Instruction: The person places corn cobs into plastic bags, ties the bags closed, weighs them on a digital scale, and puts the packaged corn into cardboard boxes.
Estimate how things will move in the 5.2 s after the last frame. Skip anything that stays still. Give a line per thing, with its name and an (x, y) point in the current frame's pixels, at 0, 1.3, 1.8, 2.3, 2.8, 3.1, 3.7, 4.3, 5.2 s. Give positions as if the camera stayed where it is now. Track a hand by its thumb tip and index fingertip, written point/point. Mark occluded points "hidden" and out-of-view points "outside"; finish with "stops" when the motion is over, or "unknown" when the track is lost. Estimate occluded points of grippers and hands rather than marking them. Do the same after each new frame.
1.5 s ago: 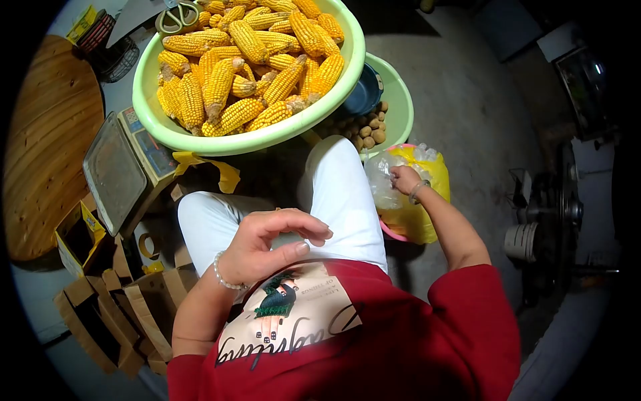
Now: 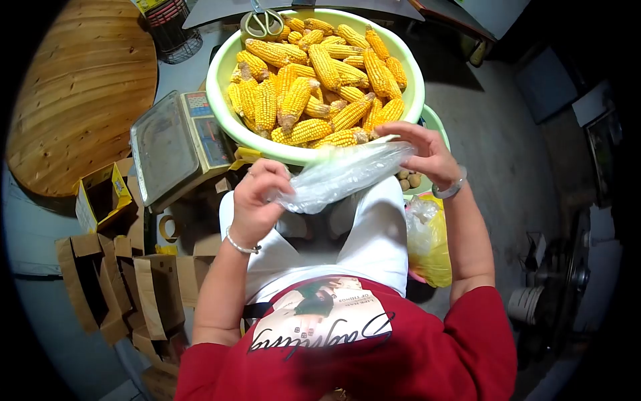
clear plastic bag: (343, 174) (301, 158) (298, 142) (321, 142) (326, 143) (334, 140) (337, 136) (341, 134) (326, 117)
yellow corn cob: (377, 72) (377, 72) (377, 72) (377, 72) (377, 72) (377, 72) (374, 66) (394, 50) (323, 123)
left hand: (289, 200)/(288, 193) (260, 127)/(256, 119) (264, 121)/(257, 136) (275, 147)/(270, 149) (285, 143)/(281, 142) (286, 139)/(285, 141) (300, 137)/(284, 124) (294, 117)/(287, 116) (282, 105)/(287, 92)
right hand: (402, 161)/(385, 131) (339, 157)/(320, 152) (330, 139)/(303, 130) (366, 132)/(362, 130) (378, 113)/(371, 113) (393, 81)/(397, 80) (367, 84)/(383, 79) (395, 79)/(385, 51) (343, 124)/(324, 108)

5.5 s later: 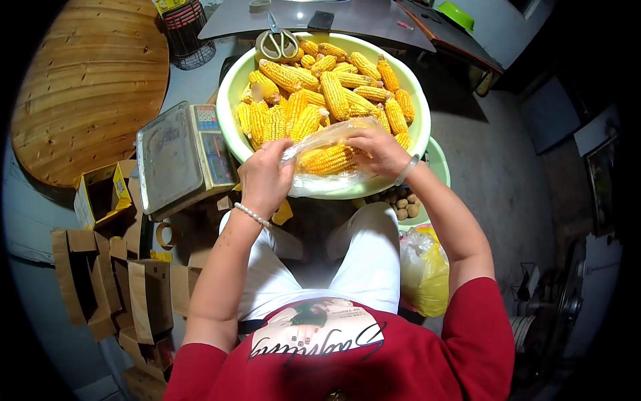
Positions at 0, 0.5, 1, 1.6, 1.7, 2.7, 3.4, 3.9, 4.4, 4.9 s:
clear plastic bag: (333, 158) (334, 159) (338, 153) (340, 158) (340, 160) (261, 153) (162, 139) (165, 142) (160, 151) (156, 146)
yellow corn cob: (329, 159) (339, 156) (337, 162) (330, 160) (330, 161) (242, 170) (168, 148) (164, 151) stops
left hand: (291, 158)/(289, 144) (290, 167)/(284, 160) (282, 156)/(280, 149) (275, 146)/(273, 136) (273, 145)/(271, 135) (226, 90)/(238, 88) (135, 115)/(133, 114) (146, 129)/(138, 119) (138, 171)/(136, 168) (171, 228)/(173, 226)
right hand: (358, 159)/(346, 139) (372, 151)/(383, 113) (388, 134)/(380, 120) (410, 163)/(399, 130) (409, 162)/(395, 140) (331, 130)/(315, 110) (297, 222)/(289, 219) (281, 247)/(272, 246) (272, 253)/(262, 254) (275, 263)/(265, 263)

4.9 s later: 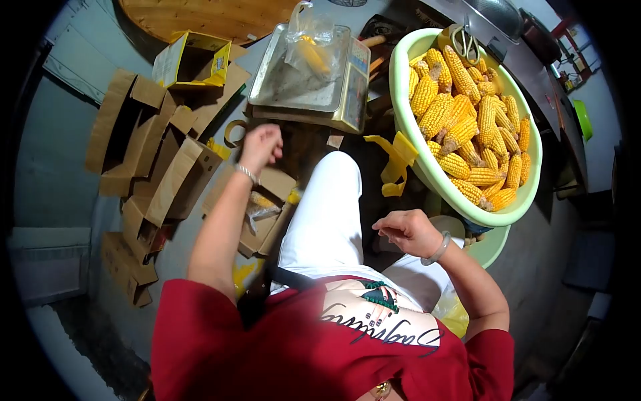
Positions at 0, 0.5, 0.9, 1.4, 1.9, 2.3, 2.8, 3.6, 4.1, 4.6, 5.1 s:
left hand: (279, 133)/(281, 132) (277, 214)/(280, 213) (277, 216)/(279, 215) (270, 229)/(273, 228) (282, 173)/(283, 172) (292, 125)/(294, 123) (314, 148)/(316, 146) (287, 67)/(267, 51) (303, 35)/outside (294, 26)/(302, 5) (319, 13)/(313, 10)
right hand: (387, 235)/(379, 229) (380, 253)/(372, 249) (365, 258)/(355, 254) (363, 263)/(357, 262) (384, 255)/(377, 249) (412, 243)/(409, 236) (416, 240)/(416, 236) stops

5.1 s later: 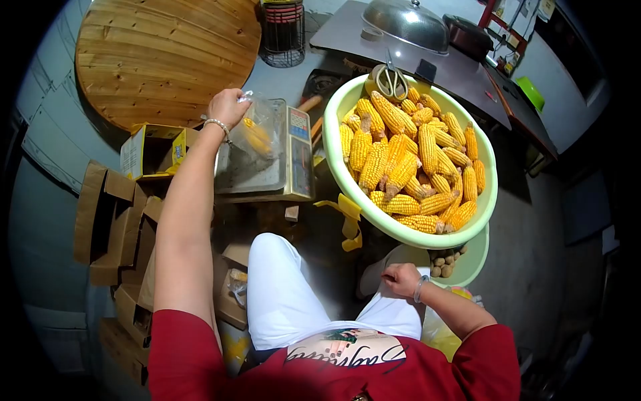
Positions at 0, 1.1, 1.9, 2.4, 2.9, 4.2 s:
clear plastic bag: (254, 130) (436, 186) (414, 213) (414, 205) (404, 203) (405, 214)
yellow corn cob: (256, 137) (426, 198) (406, 212) (407, 212) (404, 208) (405, 217)
left hand: (248, 102)/(243, 99) (459, 153)/(444, 148) (457, 187)/(445, 178) (424, 200)/(438, 160) (412, 178)/(419, 174) (416, 190)/(412, 182)
right hand: (385, 280)/(384, 276) (438, 219)/(469, 184) (429, 174)/(422, 171) (442, 175)/(427, 193) (423, 185)/(419, 179) (417, 184)/(413, 179)

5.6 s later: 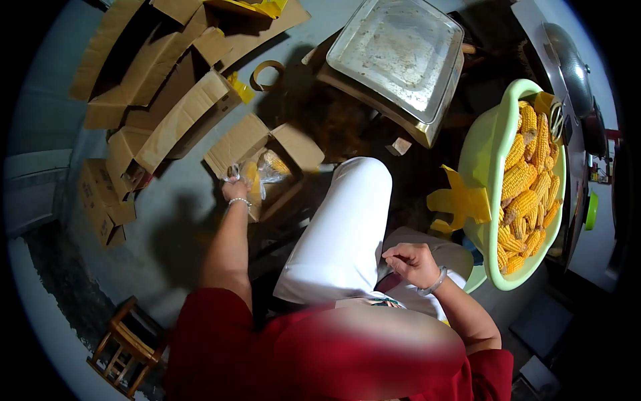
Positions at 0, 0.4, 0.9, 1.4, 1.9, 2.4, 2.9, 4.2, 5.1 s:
corn cob in a knotted bag: (273, 164) (273, 164) (273, 164) (273, 164) (272, 162) (267, 169) (278, 172) (267, 173) (265, 176)
left hand: (242, 178)/(240, 178) (247, 194)/(245, 197) (266, 204)/(266, 205) (275, 195)/(276, 192) (263, 168)/(263, 169) (265, 181)/(269, 185) (279, 189)/(280, 188) (260, 204)/(262, 203) (262, 208)/(260, 206)
right hand: (390, 261)/(388, 257) (386, 247)/(384, 245) (393, 238)/(391, 234) (394, 241)/(391, 238) (398, 243)/(395, 240) (396, 240)/(392, 239) (395, 243)/(393, 241) stops

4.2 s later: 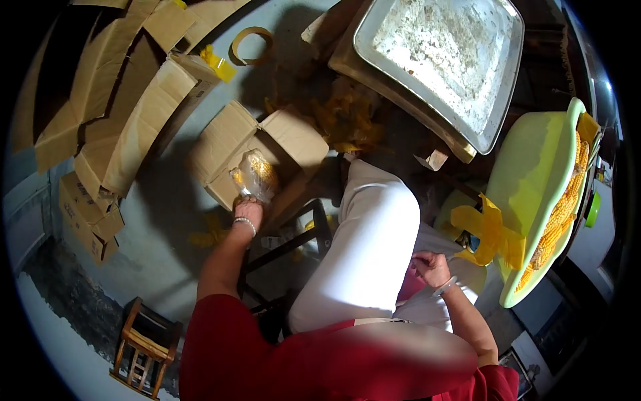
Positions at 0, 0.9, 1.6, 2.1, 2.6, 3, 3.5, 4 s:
left hand: (255, 208)/(257, 205) (258, 209)/(255, 205) (252, 211)/(249, 209) (255, 198)/(252, 199) (252, 195)/(246, 192) (263, 209)/(260, 203) (276, 188)/(276, 189) (273, 197)/(271, 185)

